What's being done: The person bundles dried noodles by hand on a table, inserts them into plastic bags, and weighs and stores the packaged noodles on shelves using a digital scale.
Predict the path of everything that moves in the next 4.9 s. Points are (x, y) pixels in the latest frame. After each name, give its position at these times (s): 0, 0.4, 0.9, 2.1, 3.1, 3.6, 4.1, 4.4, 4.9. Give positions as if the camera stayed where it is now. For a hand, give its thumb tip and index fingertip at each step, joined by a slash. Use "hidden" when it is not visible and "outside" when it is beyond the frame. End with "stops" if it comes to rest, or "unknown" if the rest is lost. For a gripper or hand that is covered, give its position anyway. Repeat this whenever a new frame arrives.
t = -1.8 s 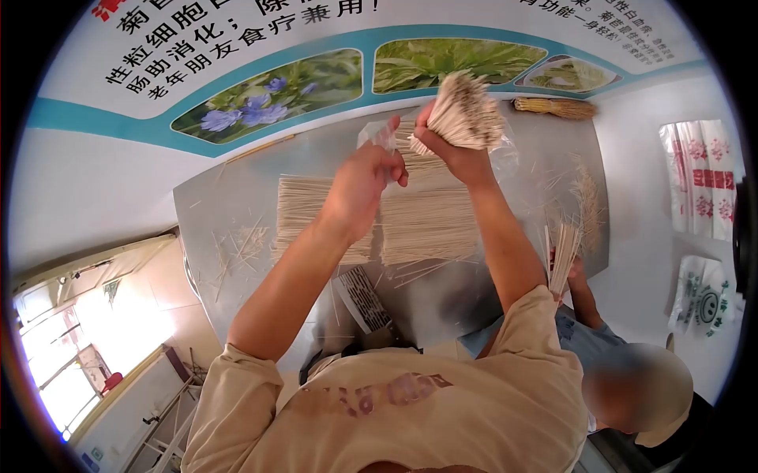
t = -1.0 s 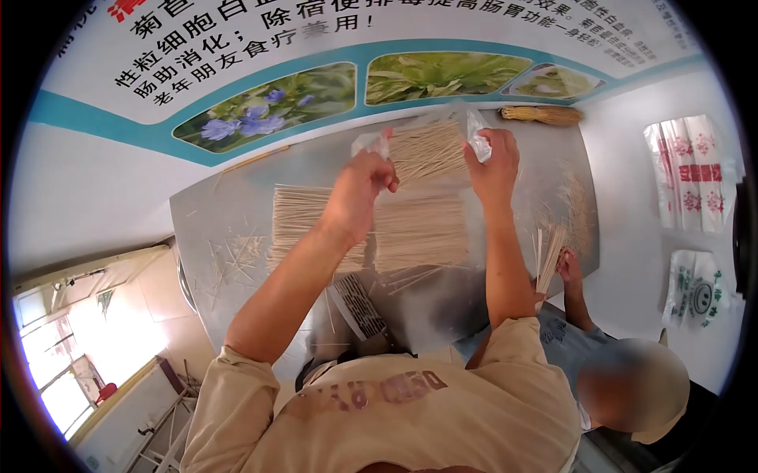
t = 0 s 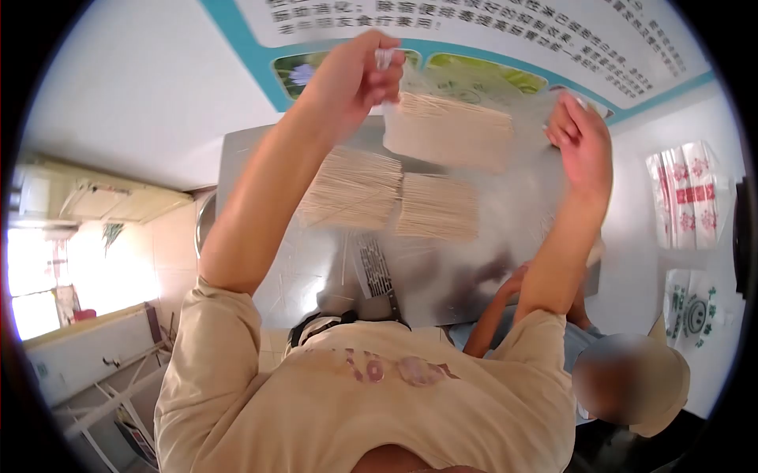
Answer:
clear plastic bag of noodles: (450, 124) (294, 298) (241, 420) (162, 472) (133, 455) (127, 452) (130, 447) stops
left hand: (387, 47)/(391, 67) (183, 375)/(190, 388) (213, 460)/(224, 463) outside outside outside (130, 472)/(130, 471) outside/(134, 472) outside
right hand: (570, 98)/(571, 117) (383, 373)/(376, 329) (209, 455)/(213, 450) (126, 469)/(129, 470) (95, 439)/(97, 442) (91, 435)/(93, 438) (99, 431)/(101, 432) (100, 435)/(103, 435) (108, 438)/(110, 438)

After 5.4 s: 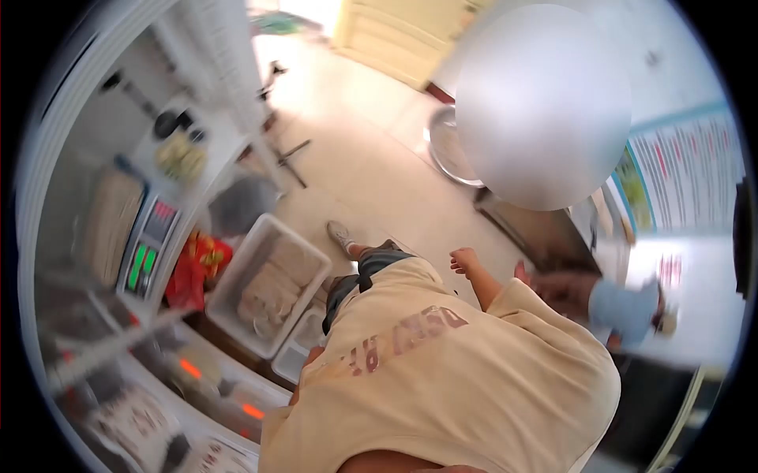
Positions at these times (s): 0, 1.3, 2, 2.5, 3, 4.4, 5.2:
small bunch of dried noodles: hidden hidden (571, 188) (571, 192) (580, 198) (402, 324) (81, 312)
left hand: (318, 341)/(316, 339) (408, 250)/(400, 249) (442, 296)/(433, 295) (470, 253)/(461, 253) (474, 269)/(465, 269) (399, 345)/(391, 316) (350, 378)/(342, 357)
right hand: (449, 252)/(449, 255) (558, 232)/(557, 236) (568, 185)/(572, 191) (571, 192)/(569, 195) (578, 196)/(578, 197) (409, 341)/(419, 334) (86, 317)/(81, 323)

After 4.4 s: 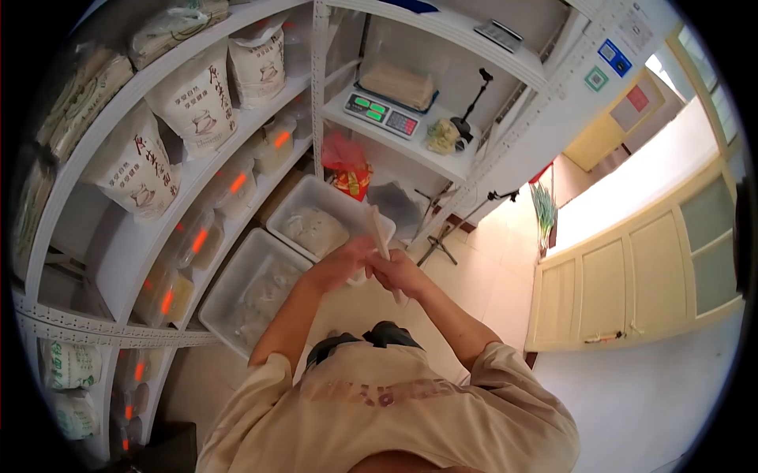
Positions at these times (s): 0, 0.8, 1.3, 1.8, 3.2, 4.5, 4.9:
small bunch of dried noodles: (385, 252) (381, 51) (407, 62) hidden hidden hidden hidden
left hand: (369, 246)/(385, 251) (281, 262)/(298, 262) (293, 303)/(305, 317) (273, 287)/(284, 297) (278, 288)/(290, 300) (356, 256)/(354, 258) (332, 344)/(330, 337)
right hand: (370, 258)/(372, 272) (378, 53)/(375, 49) (408, 68)/(418, 74) (414, 72)/(421, 73) (404, 59)/(404, 59) outside/(434, 472) outside

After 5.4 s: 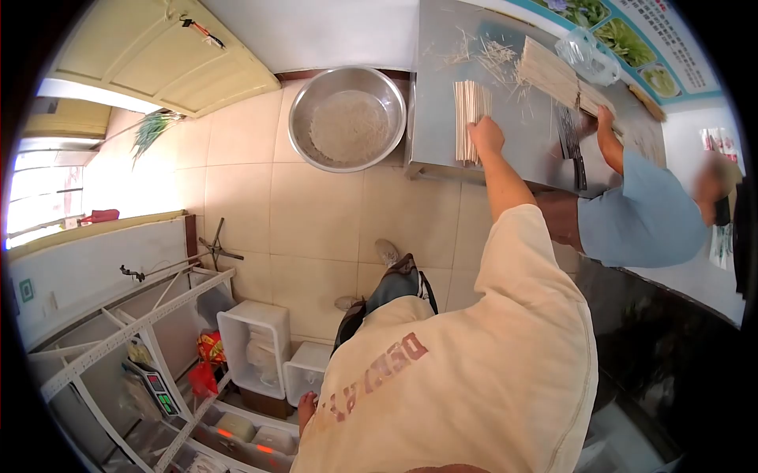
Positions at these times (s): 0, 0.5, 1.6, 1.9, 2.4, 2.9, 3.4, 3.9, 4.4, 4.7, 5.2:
clear plastic bag of noodles: (137, 396) (137, 396) (137, 396) (137, 396) (137, 396) (137, 396) (138, 394) (145, 419) stops
small bunch of dried noodles: (483, 118) (491, 118) (234, 370) (217, 430) (170, 413) (151, 414) (152, 430) (140, 430) (136, 404) hidden hidden
left hand: (310, 392)/(312, 389) (324, 392)/(327, 390) (223, 396)/(224, 371) (201, 423)/(207, 419) (196, 431)/(186, 416) (166, 426)/(168, 425) (138, 417)/(139, 417) (147, 444)/(146, 441) (143, 441)/(143, 439) (139, 437)/(141, 434) (134, 428)/(138, 430)
right hand: (469, 124)/(482, 126) (489, 120)/(493, 124) (232, 367)/(240, 371) (218, 432)/(223, 434) (179, 427)/(186, 429) (155, 425)/(160, 422) (151, 434)/(149, 429) (142, 432)/(140, 429) (134, 402)/(128, 393) (133, 427)/(130, 424) (116, 410)/(108, 401)

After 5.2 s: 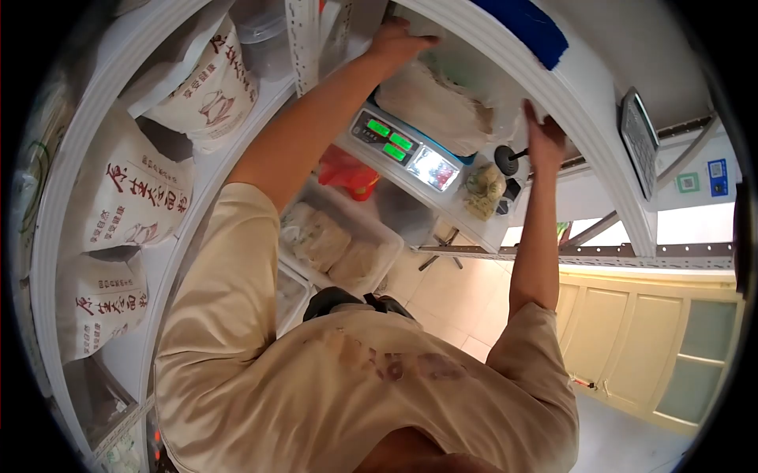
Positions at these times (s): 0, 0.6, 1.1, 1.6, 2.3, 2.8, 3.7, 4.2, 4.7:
clear plastic bag of noodles: (436, 106) (454, 102) (405, 272) (317, 406) (258, 362) (258, 307) (261, 316) hidden hidden
left hand: (437, 41)/(413, 25) outside (228, 264)/(299, 272) (331, 416)/(336, 393) (361, 455)/(360, 453) (450, 442)/(458, 438) (439, 419)/(444, 412) (433, 396)/(431, 393) (435, 446)/(437, 441)
right hand: (528, 105)/(546, 101) (608, 96)/(593, 80) (569, 157)/(571, 177) (327, 382)/(317, 370) (258, 361)/(256, 348) (272, 305)/(271, 297) (297, 308)/(298, 305) (283, 397)/(286, 395) outside/(342, 472)

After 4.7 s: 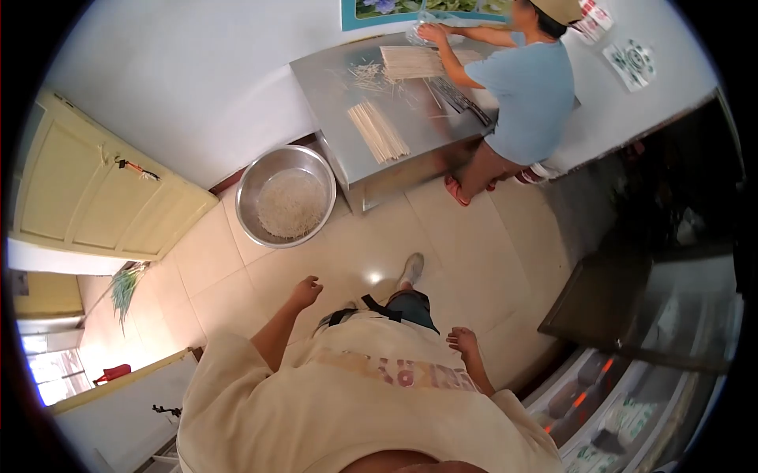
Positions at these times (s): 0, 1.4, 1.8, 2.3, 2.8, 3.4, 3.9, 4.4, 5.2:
long bundle of dried noodles: (378, 131) (370, 125) (371, 134) (376, 129) (387, 127) (373, 87) (401, 79) (430, 62) (443, 33)
cleaver with patterned blade: (454, 97) (451, 98) (451, 104) (443, 136) (414, 135) (412, 115) (416, 116) stops
left hand: (322, 287)/(317, 280) (378, 133)/(363, 124) (376, 134)/(371, 128) (381, 129)/(377, 122) (391, 130)/(390, 118) (381, 81)/(380, 81) (411, 87)/(412, 88) (395, 70)/(414, 74) (385, 89)/(397, 96)
right hand: (454, 328)/(451, 329) (479, 116)/(481, 106) (475, 119)/(473, 116) (465, 142)/(471, 147) (432, 139)/(435, 146) (435, 115)/(441, 115) (395, 63)/(390, 72) (432, 41)/(433, 47) (446, 22)/(445, 25)

